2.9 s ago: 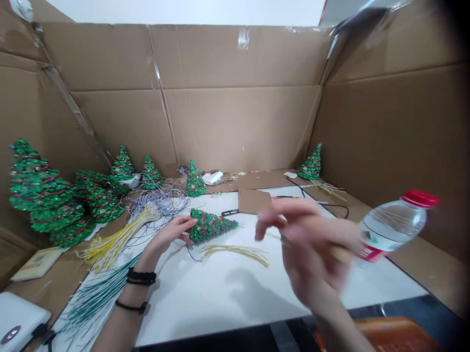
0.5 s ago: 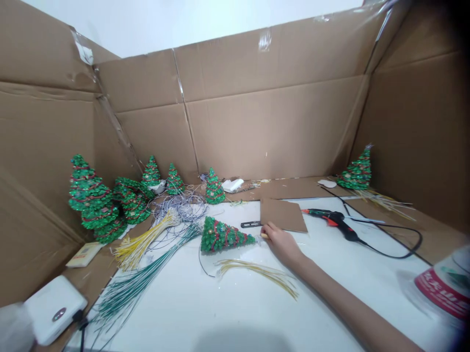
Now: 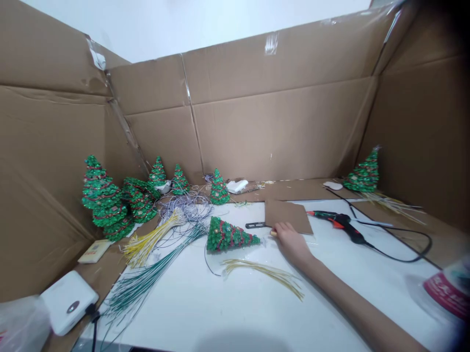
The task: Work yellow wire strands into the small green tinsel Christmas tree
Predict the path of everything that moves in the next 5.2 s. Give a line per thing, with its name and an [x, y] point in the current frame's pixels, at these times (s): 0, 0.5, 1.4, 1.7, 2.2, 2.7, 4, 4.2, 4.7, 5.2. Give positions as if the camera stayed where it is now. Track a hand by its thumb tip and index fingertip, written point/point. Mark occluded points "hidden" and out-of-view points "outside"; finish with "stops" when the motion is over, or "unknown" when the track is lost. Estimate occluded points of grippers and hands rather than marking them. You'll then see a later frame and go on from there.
wooden-handled craft tool: [273, 233] [271, 235] [240, 228] [239, 233] [236, 236] [240, 233] [249, 229] [244, 232] [241, 238] [243, 237]
right hand: [280, 234]/[274, 234] [271, 235]/[268, 238] [242, 229]/[235, 229] [242, 232]/[237, 231] [242, 235]/[233, 229] [241, 229]/[237, 227] [239, 226]/[245, 232] [235, 228]/[238, 230] [233, 231]/[233, 231] [234, 229]/[232, 230]

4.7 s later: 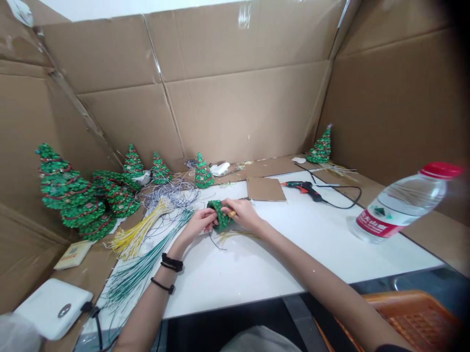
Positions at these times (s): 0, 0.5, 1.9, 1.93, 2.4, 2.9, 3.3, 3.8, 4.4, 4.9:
small green tinsel Christmas tree: [222, 215] [220, 215] [220, 214] [221, 214] [226, 209] [227, 212] [228, 213] [233, 216] stops
wooden-handled craft tool: [231, 213] [232, 212] [226, 207] [225, 208] [259, 187] [305, 188] [306, 182] [264, 200] stops
black and orange hot glue gun: [306, 189] [306, 189] [306, 189] [306, 189] [306, 189] [303, 182] [303, 170] [245, 191] [243, 194] [244, 195]
left hand: [220, 214]/[218, 220] [219, 210]/[215, 222] [221, 214]/[213, 216] [221, 213]/[213, 216] [218, 212]/[215, 209] [219, 213]/[217, 215] [224, 215]/[221, 220] [231, 219]/[231, 223] [227, 214]/[228, 223] [227, 214]/[227, 224]
right hand: [223, 208]/[223, 208] [224, 206]/[222, 208] [222, 205]/[223, 203] [222, 205]/[223, 203] [256, 184]/[258, 182] [302, 188]/[312, 188] [301, 176]/[305, 179] [251, 199]/[252, 189] stops

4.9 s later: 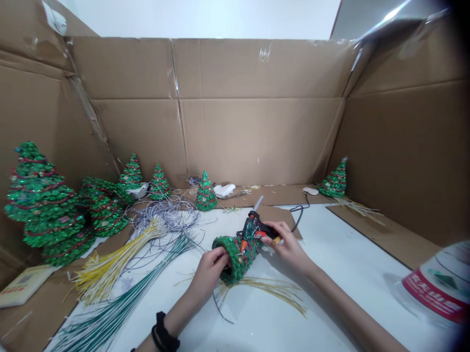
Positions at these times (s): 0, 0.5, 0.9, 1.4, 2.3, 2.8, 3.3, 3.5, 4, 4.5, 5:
wooden-handled craft tool: [277, 240] [277, 241] [277, 239] [277, 240] [305, 223] [326, 228] [326, 228] [322, 225] [268, 248] [261, 273] [259, 275]
black and orange hot glue gun: [254, 228] [254, 229] [254, 227] [254, 228] [290, 208] [321, 219] [322, 220] [322, 219] [331, 228] stops
right hand: [264, 236]/[261, 224] [264, 235]/[261, 224] [265, 235]/[262, 225] [265, 235]/[261, 225] [290, 218]/[296, 210] [320, 226]/[330, 229] [318, 225]/[331, 229] [312, 221]/[330, 217] [256, 231]/[246, 227] [247, 254]/[237, 251] [245, 256]/[237, 254]

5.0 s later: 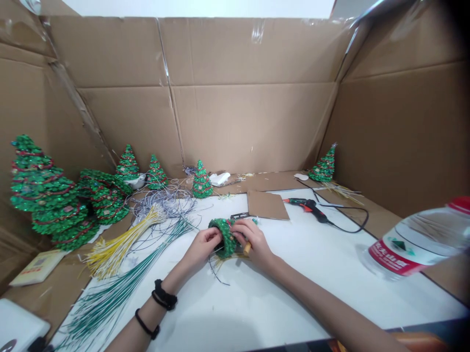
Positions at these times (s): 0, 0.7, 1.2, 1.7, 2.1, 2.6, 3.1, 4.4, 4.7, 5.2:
wooden-handled craft tool: [248, 248] [249, 247] [248, 248] [249, 248] [248, 247] [248, 248] [246, 248] [273, 236] stops
right hand: [236, 233]/[229, 233] [236, 231]/[230, 232] [235, 235]/[230, 234] [234, 236]/[230, 237] [233, 236]/[229, 237] [233, 237]/[229, 234] [232, 236]/[228, 236] [257, 219]/[251, 235] [259, 218]/[253, 236] [254, 220]/[250, 235]

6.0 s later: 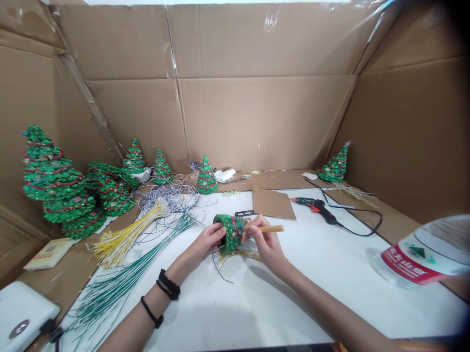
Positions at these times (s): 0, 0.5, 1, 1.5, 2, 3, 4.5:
wooden-handled craft tool: [269, 229] [270, 229] [270, 230] [269, 232] [268, 232] [263, 215] [264, 226]
left hand: [228, 229]/[233, 230] [229, 230]/[233, 236] [229, 229]/[230, 238] stops
right hand: [251, 224]/[251, 234] [251, 225]/[251, 236] [251, 225]/[251, 237] [249, 228]/[250, 239] [249, 230]/[250, 241] [246, 212]/[246, 226] [244, 222]/[244, 237]

